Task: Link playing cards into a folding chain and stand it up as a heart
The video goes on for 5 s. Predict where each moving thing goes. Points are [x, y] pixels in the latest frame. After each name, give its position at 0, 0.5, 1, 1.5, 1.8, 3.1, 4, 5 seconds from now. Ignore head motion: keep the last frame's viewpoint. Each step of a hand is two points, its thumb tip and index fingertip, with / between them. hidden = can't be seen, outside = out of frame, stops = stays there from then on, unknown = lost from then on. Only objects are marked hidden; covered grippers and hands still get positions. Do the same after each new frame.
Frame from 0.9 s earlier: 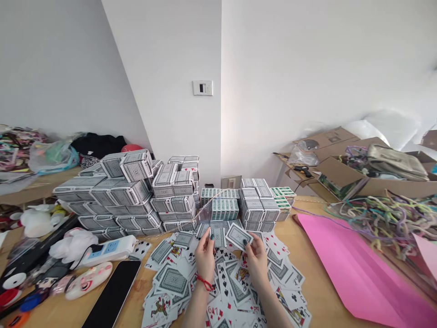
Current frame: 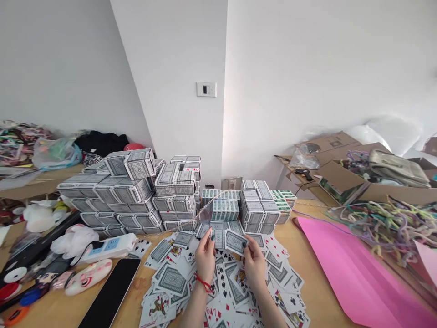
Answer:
chain of linked grey-backed playing cards: [217, 238] [218, 238] [221, 241] [226, 243] [221, 234] [221, 235] [222, 235] [223, 239]
grey-backed playing card: [236, 242] [237, 244] [239, 246] [241, 246] [238, 237] [241, 235] [242, 234] [241, 238]
left hand: [214, 238]/[212, 229] [215, 239]/[213, 230] [218, 241]/[216, 232] [221, 242]/[220, 232] [209, 238]/[206, 231] [210, 238]/[206, 231] [211, 237]/[208, 232] [211, 239]/[210, 233]
right hand: [246, 245]/[244, 237] [247, 246]/[244, 239] [248, 247]/[244, 240] [248, 245]/[244, 236] [240, 244]/[238, 234] [239, 243]/[245, 233] [241, 241]/[247, 232] [238, 245]/[248, 229]

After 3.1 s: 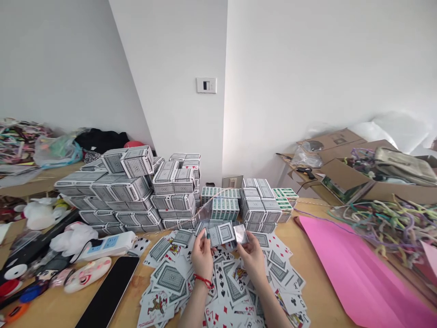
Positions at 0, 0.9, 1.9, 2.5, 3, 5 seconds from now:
chain of linked grey-backed playing cards: [221, 234] [222, 235] [222, 239] [224, 239] [225, 241] [209, 244]
left hand: [209, 237]/[205, 230] [209, 237]/[207, 231] [210, 238]/[209, 232] [213, 238]/[212, 231] [216, 238]/[215, 232] [209, 234]/[211, 232]
right hand: [239, 242]/[245, 232] [240, 241]/[247, 231] [237, 245]/[248, 229] [234, 248]/[243, 229] [233, 249]/[242, 231] [255, 267]/[250, 254]

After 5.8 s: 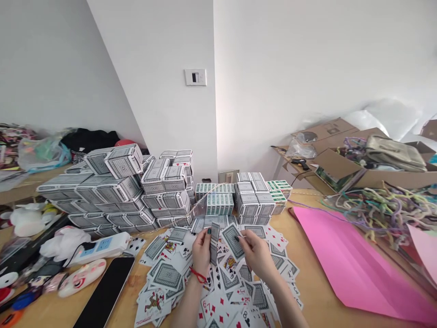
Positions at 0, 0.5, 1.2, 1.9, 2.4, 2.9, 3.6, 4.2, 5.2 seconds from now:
chain of linked grey-backed playing cards: [214, 242] [217, 239] [216, 240] [204, 226] [201, 225] [208, 226] [209, 226] [211, 227] [213, 230]
red number card with grey back: [234, 241] [234, 246] [234, 249] [214, 223] [224, 221] [229, 224] [228, 225] [230, 225] [227, 230]
left hand: [211, 232]/[212, 230] [211, 235]/[211, 231] [219, 242]/[222, 238] [193, 235]/[190, 227] [190, 234]/[187, 228] [195, 235]/[193, 226] [196, 235]/[194, 226] [199, 235]/[198, 225] [206, 236]/[205, 228]
right hand: [240, 238]/[239, 243] [240, 241]/[236, 248] [237, 243]/[238, 251] [215, 230]/[211, 225] [226, 233]/[223, 215] [235, 234]/[228, 216] [234, 236]/[227, 218] [238, 236]/[233, 216] [234, 240]/[230, 219]

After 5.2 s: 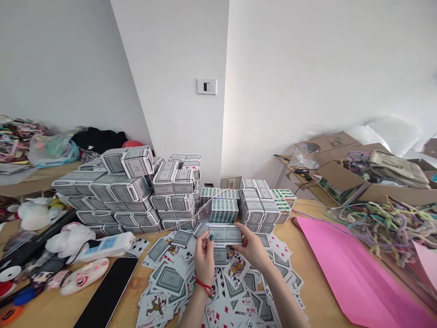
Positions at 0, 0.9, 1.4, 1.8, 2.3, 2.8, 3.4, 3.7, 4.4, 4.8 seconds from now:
black face card with grey back: [236, 267] [235, 267] [243, 245] [247, 230] [245, 230] [245, 233] [249, 234] [252, 233] [248, 239] [247, 243]
right hand: [238, 246]/[235, 225] [241, 272]/[242, 254] [250, 242]/[255, 254] [256, 235]/[257, 250] [252, 236]/[254, 251] [251, 238]/[251, 251] [260, 234]/[261, 249] [268, 234]/[260, 231] [256, 242]/[254, 233] [260, 244]/[253, 237]

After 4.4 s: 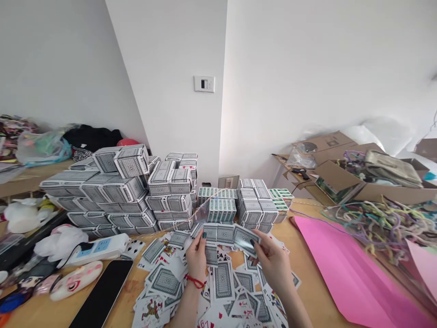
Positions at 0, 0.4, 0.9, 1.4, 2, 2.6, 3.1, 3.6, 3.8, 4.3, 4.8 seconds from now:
chain of linked grey-backed playing cards: [216, 233] [216, 237] [217, 238] [217, 239] [216, 238] [219, 237] [220, 240] [221, 244] [222, 245] [219, 243] [218, 243]
black face card with grey back: [247, 241] [246, 245] [240, 245] [238, 244] [236, 243] [238, 240] [237, 250] [240, 256] [240, 255] [236, 249] [234, 247]
left hand: [203, 237]/[203, 229] [208, 239]/[208, 231] [212, 241]/[211, 232] [213, 241]/[212, 232] [212, 242]/[212, 233] [215, 245]/[214, 235] [213, 250]/[216, 240] [226, 251]/[221, 233] [227, 251]/[216, 232] [224, 247]/[215, 231] [228, 249]/[225, 243]
right hand: [255, 243]/[252, 233] [258, 244]/[251, 238] [254, 243]/[248, 239] [249, 240]/[244, 240] [249, 239]/[244, 240] [252, 239]/[247, 238] [249, 244]/[248, 234] [248, 244]/[248, 237] [247, 244]/[247, 239] [245, 246]/[242, 246] [244, 244]/[242, 248]

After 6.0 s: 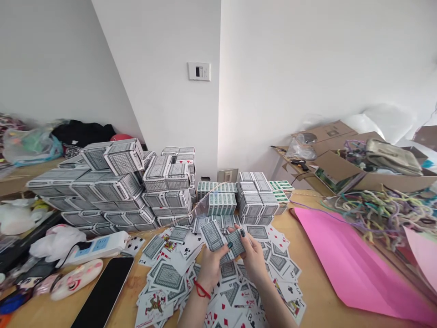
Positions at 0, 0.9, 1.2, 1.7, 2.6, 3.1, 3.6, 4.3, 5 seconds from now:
chain of linked grey-backed playing cards: [218, 239] [216, 238] [216, 237] [218, 239] [216, 237] [213, 256] [212, 244] [210, 230] [212, 232]
left hand: [230, 244]/[227, 234] [228, 245]/[226, 235] [228, 246]/[226, 234] [228, 245]/[225, 232] [220, 239]/[223, 232] [221, 240]/[229, 245] unknown
right hand: [244, 235]/[234, 226] [240, 241]/[236, 225] [233, 248]/[234, 229] [243, 234]/[229, 234] [238, 237]/[238, 227] [239, 230]/[229, 230] [231, 229]/[226, 222] [236, 235]/[232, 228] [229, 265]/[228, 251]

